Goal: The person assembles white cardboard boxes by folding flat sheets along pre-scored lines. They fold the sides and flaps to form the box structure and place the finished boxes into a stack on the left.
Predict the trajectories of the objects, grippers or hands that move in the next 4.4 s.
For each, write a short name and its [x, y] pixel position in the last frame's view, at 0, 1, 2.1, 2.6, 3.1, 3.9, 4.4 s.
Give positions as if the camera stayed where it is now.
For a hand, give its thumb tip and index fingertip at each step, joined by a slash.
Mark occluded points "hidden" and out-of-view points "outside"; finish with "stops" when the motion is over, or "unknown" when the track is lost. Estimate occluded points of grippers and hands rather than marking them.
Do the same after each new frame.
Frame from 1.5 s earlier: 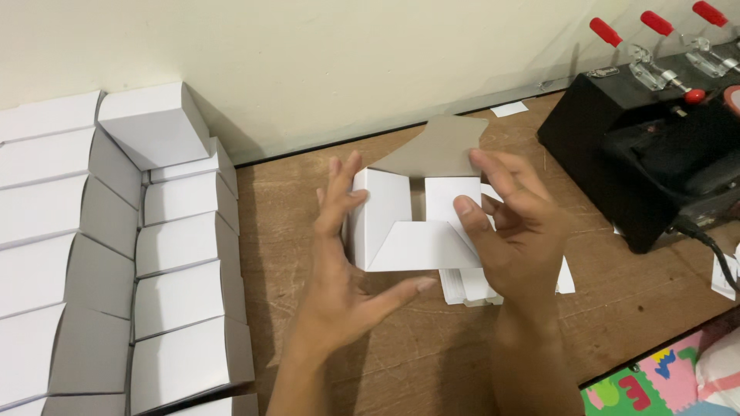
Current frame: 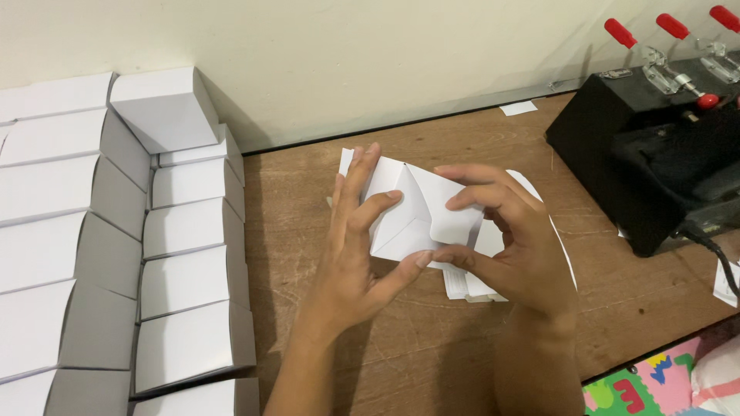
white cardboard box with oval window: [419, 210] [406, 214] [402, 196] [397, 182] [376, 177] [422, 187] [440, 228]
left hand: [426, 253]/[400, 199] [423, 257]/[396, 205] [384, 227]/[389, 209] [372, 217]/[380, 215] [349, 214]/[360, 212] [383, 265]/[324, 169] [406, 290]/[378, 196]
right hand: [432, 252]/[449, 208] [436, 217]/[440, 225] [424, 228]/[439, 201] [414, 216]/[413, 210] [460, 210]/[454, 214] [444, 282]/[510, 135] [519, 313]/[481, 217]

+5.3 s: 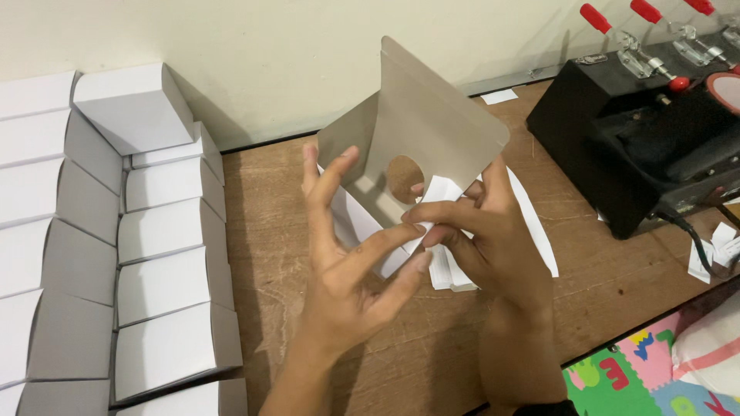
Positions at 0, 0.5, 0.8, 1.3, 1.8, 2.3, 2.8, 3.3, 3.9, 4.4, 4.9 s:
white cardboard box with oval window: [399, 191] [383, 189] [382, 190] [388, 219] [394, 222] [402, 209] [451, 235] [440, 227] [413, 210] [419, 199] [404, 202]
left hand: [427, 247]/[426, 232] [374, 222]/[370, 237] [377, 224]/[360, 246] [395, 235]/[372, 263] [417, 246]/[393, 275] [399, 261]/[388, 240] [396, 294]/[378, 221] [410, 297]/[403, 237] [449, 259]/[399, 213] [409, 219]/[403, 210] [393, 215]/[406, 217]
right hand: [431, 216]/[411, 221] [416, 206]/[406, 200] [415, 203]/[414, 215] [421, 221]/[416, 233] [433, 231]/[434, 238] [458, 212]/[451, 223] [522, 215]/[505, 217] [488, 195]/[483, 150] [432, 255]/[419, 205] [430, 229]/[429, 226] [412, 220]/[426, 229]

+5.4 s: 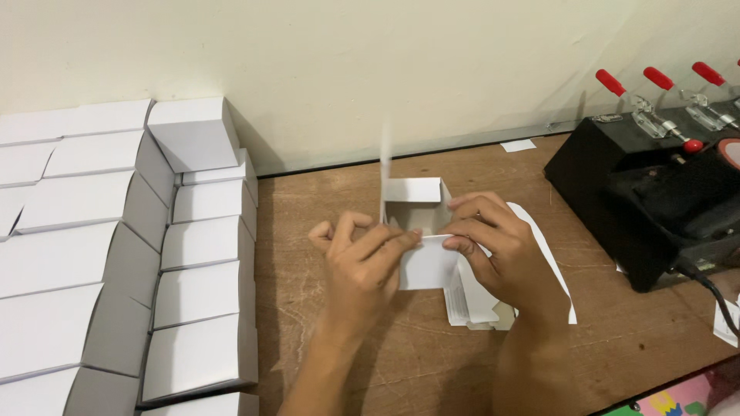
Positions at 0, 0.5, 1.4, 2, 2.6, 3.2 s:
white cardboard box with oval window: [419, 231] [409, 229] [429, 225] [438, 224] [450, 258] [437, 256]
left hand: [405, 234]/[417, 242] [380, 235]/[400, 230] [434, 282]/[427, 223] [430, 271]/[418, 212] [426, 318]/[445, 244] [412, 323]/[422, 238]
right hand: [445, 233]/[448, 242] [436, 233]/[442, 237] [468, 264]/[430, 228] [432, 263]/[423, 231] [465, 252]/[483, 227] [452, 249]/[450, 223]

